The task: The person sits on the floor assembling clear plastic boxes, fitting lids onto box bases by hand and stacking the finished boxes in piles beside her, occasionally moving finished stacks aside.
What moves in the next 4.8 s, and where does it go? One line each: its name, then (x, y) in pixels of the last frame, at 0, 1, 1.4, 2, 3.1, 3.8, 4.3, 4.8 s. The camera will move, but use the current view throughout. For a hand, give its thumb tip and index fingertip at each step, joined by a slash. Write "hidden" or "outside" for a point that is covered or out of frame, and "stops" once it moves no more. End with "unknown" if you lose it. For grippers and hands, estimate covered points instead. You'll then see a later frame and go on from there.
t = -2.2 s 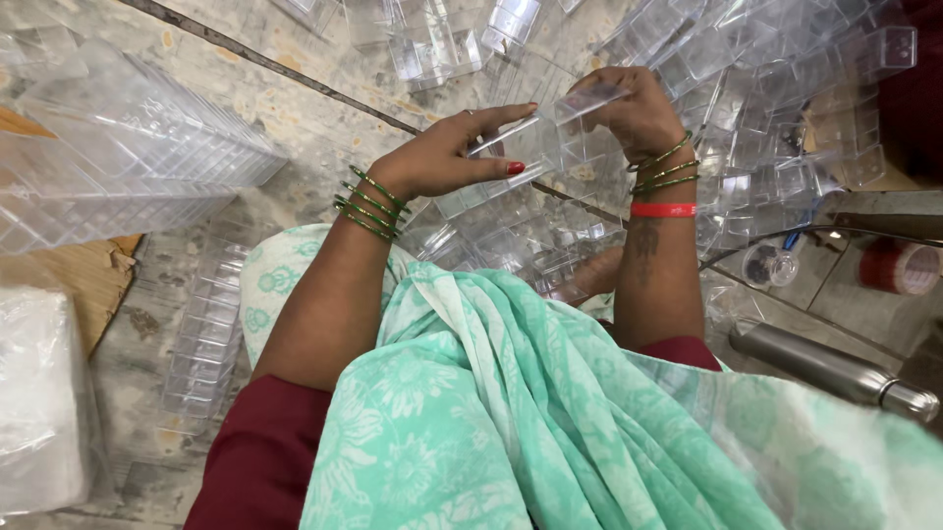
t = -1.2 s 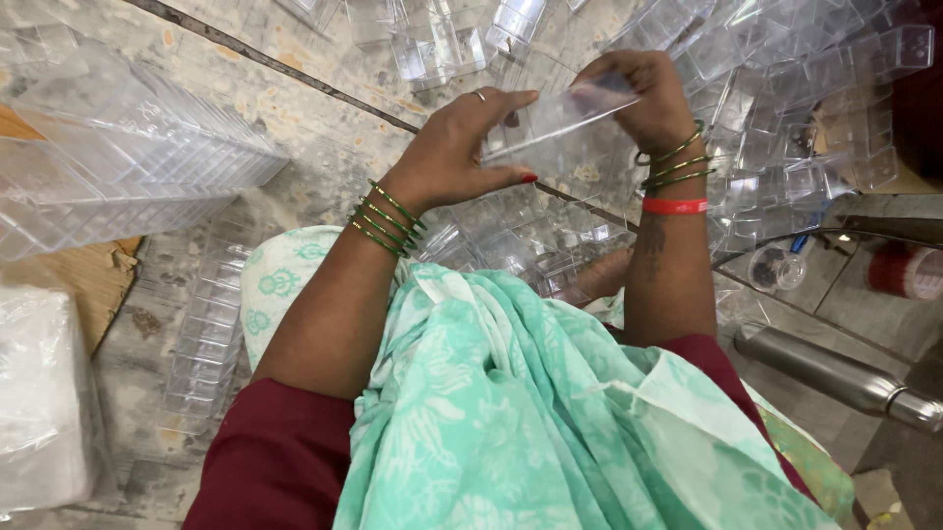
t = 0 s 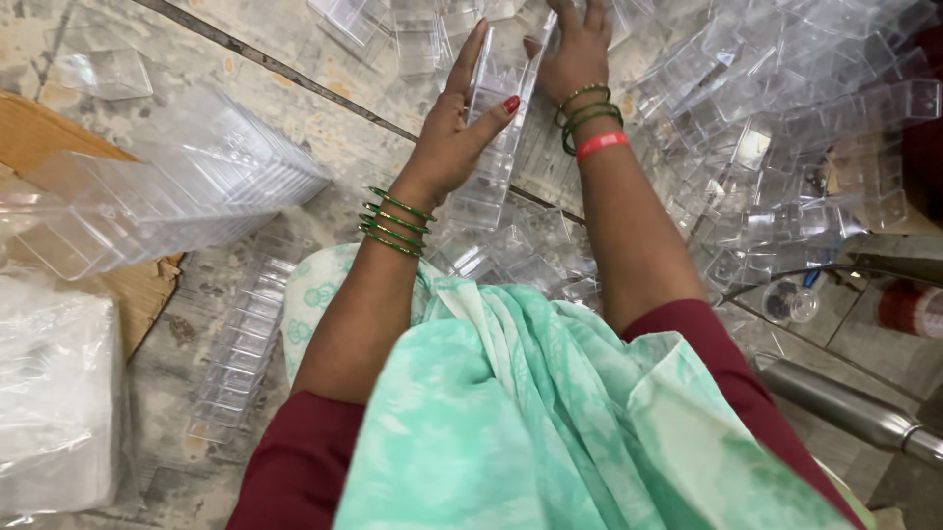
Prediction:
stack of nested clear plastic boxes: (494, 132) (512, 183) (500, 177) (513, 151) (494, 150) (479, 159) stops
small clear plastic box: hidden (637, 102) (635, 101) (570, 96) (629, 96) (615, 86) (599, 88) (586, 89)
left hand: (514, 109)/(479, 23) (543, 181)/(559, 92) (534, 169)/(540, 81) (506, 115)/(536, 71) (489, 115)/(522, 69) (445, 134)/(521, 62) (470, 140)/(520, 66) (471, 113)/(517, 55)
right hand: (528, 35)/outside (684, 86)/(671, 82) (673, 99)/(639, 90) (594, 104)/(584, 104) (639, 108)/(656, 75) (623, 111)/(666, 49) (618, 105)/(633, 63) (663, 90)/(607, 77)

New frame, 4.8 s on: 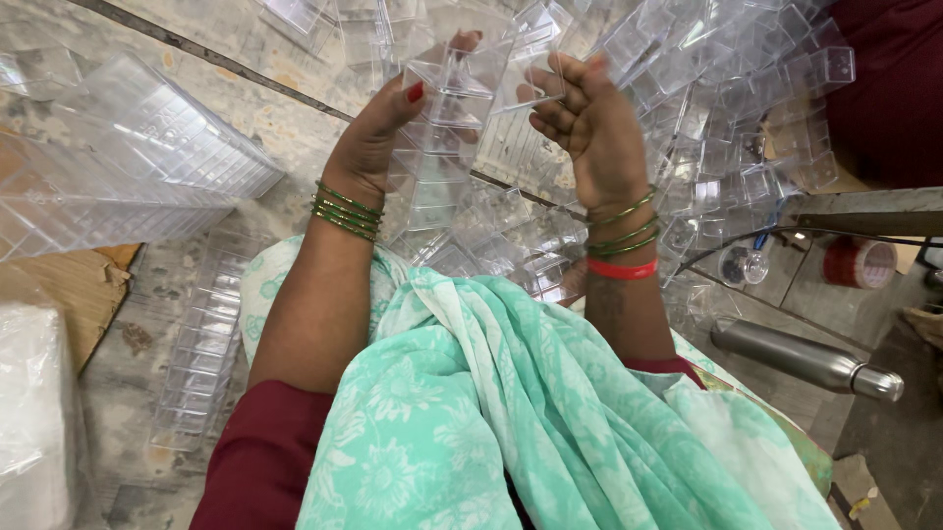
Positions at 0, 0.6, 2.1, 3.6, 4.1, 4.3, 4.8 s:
stack of nested clear plastic boxes: (439, 144) (483, 146) (469, 91) (495, 96) (500, 123) (524, 103) (544, 95)
small clear plastic box: (533, 71) (631, 45) (629, 7) (623, 31) hidden hidden hidden
left hand: (422, 96)/(464, 41) (495, 163)/(507, 78) (454, 133)/(454, 39) (456, 151)/(464, 67) (459, 176)/(479, 91) (474, 164)/(489, 77) (508, 156)/(503, 66)
right hand: (605, 66)/(553, 59) (635, 75)/(673, 17) (631, 9)/outside (645, 53)/outside (595, 68)/outside (623, 80)/(649, 10) (586, 84)/(639, 29)

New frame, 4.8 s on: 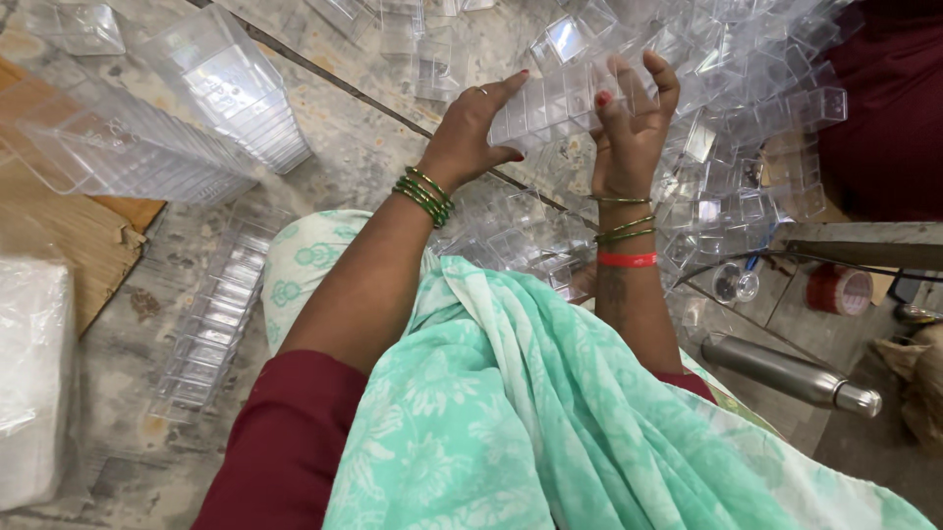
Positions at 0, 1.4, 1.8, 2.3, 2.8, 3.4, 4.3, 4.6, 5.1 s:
stack of nested clear plastic boxes: (560, 106) (567, 129) (564, 126) (566, 120) (561, 121) (545, 121) (515, 86) (496, 88) (329, 139)
left hand: (518, 162)/(524, 74) (496, 128)/(450, 126) (499, 125)/(449, 127) (492, 119)/(528, 88) (549, 118)/(514, 105) (544, 125)/(589, 77) (517, 72)/(495, 28) (496, 86)/(445, 21) (636, 249)/(651, 211)
right hand: (603, 99)/(656, 53) (638, 166)/(674, 88) (634, 157)/(669, 76) (631, 143)/(665, 64) (618, 150)/(649, 63) (616, 145)/(644, 58) (498, 153)/(533, 81) (446, 145)/(446, 106) (355, 172)/(350, 138)

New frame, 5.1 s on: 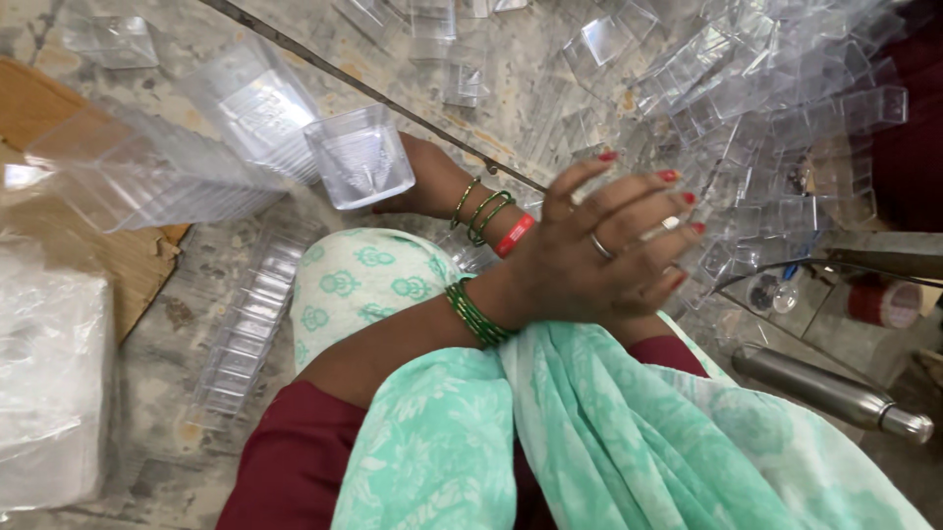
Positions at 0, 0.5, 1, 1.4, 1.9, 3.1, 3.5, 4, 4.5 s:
stack of nested clear plastic boxes: hidden hidden (667, 90) (640, 147) (612, 128) (589, 130) (585, 130) (601, 143) (575, 142)
left hand: (673, 266)/(692, 229) (568, 133)/(558, 108) (547, 128)/(536, 112) (561, 113)/(552, 75) (565, 142)/(555, 95) (562, 140)/(549, 102) (558, 133)/(551, 97) (570, 166)/(624, 129) (577, 164)/(596, 98)
right hand: (379, 174)/(375, 140) (630, 90)/(666, 31) (685, 62)/(676, 27) (671, 152)/(644, 111) (716, 133)/(654, 112) (598, 150)/(636, 91) (588, 159)/(632, 94) (598, 182)/(634, 101) (610, 147)/(595, 97)

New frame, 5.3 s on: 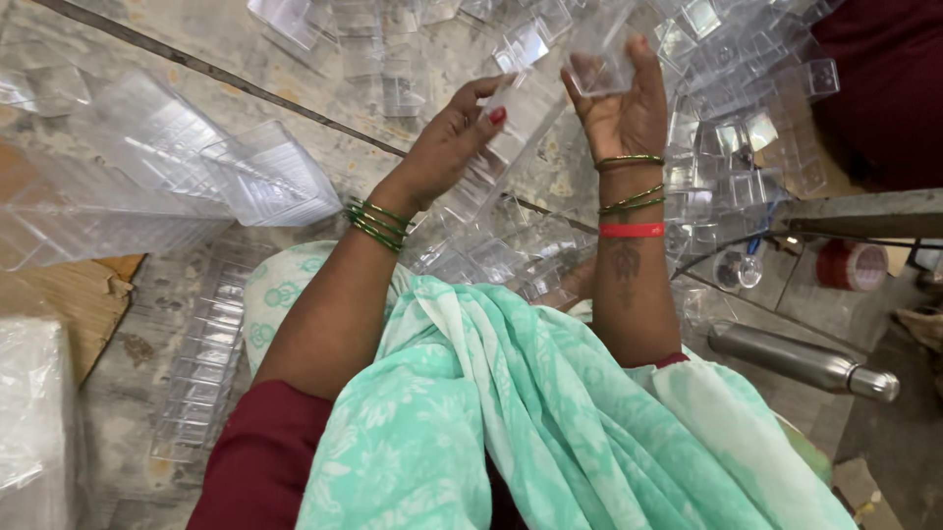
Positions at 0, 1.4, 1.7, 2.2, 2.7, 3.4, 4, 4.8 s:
stack of nested clear plastic boxes: (498, 144) (490, 143) (491, 196) (514, 198) (500, 186) (476, 182) (515, 169) (531, 152)
small clear plastic box: (604, 56) (575, 109) (676, 169) (584, 168) hidden hidden hidden hidden
short bunch of clear plastic boxes: hidden hidden hidden hidden (619, 64) (646, 78) (643, 83) (629, 74)
left hand: (502, 116)/(514, 78) (487, 120)/(489, 64) (512, 194)/(544, 130) (526, 218)/(550, 155) (510, 193)/(527, 125) (469, 166)/(520, 118) (514, 187)/(534, 119) (524, 183)/(535, 108)
right hand: (646, 50)/(633, 42) (565, 122)/(582, 84) (738, 176)/(698, 136) (587, 164)/(578, 144) (623, 81)/(615, 61) (620, 102)/(676, 66) (656, 102)/(652, 63) (626, 89)/(627, 68)

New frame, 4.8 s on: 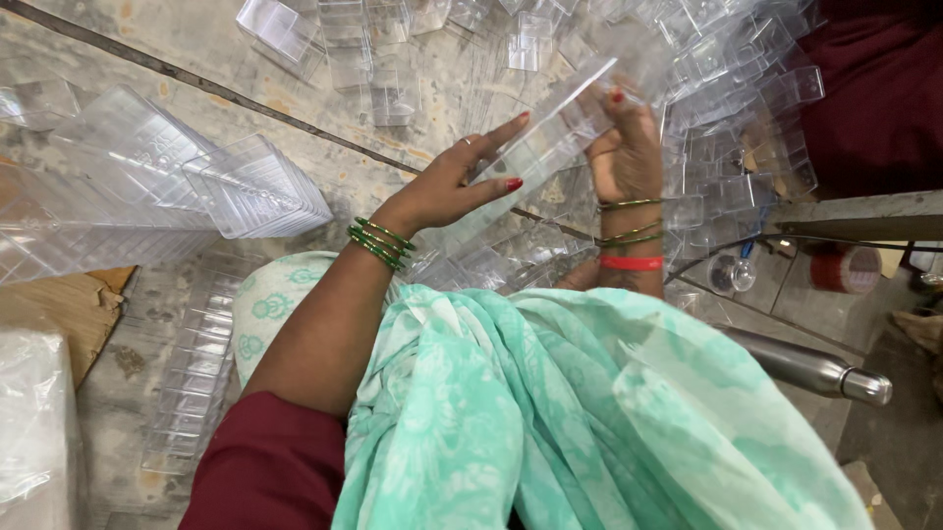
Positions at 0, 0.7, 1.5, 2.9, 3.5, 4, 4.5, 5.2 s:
short bunch of clear plastic boxes: (619, 81) (629, 68) (632, 81) (625, 66) (625, 57) (652, 48) (643, 68) (631, 75)
right hand: (615, 95)/(617, 75) (614, 98)/(634, 72) (666, 84)/(673, 64) (660, 56)/(656, 61) (648, 70)/(637, 67) (688, 69)/(688, 64) (702, 74)/(694, 73) (687, 78)/(672, 80)

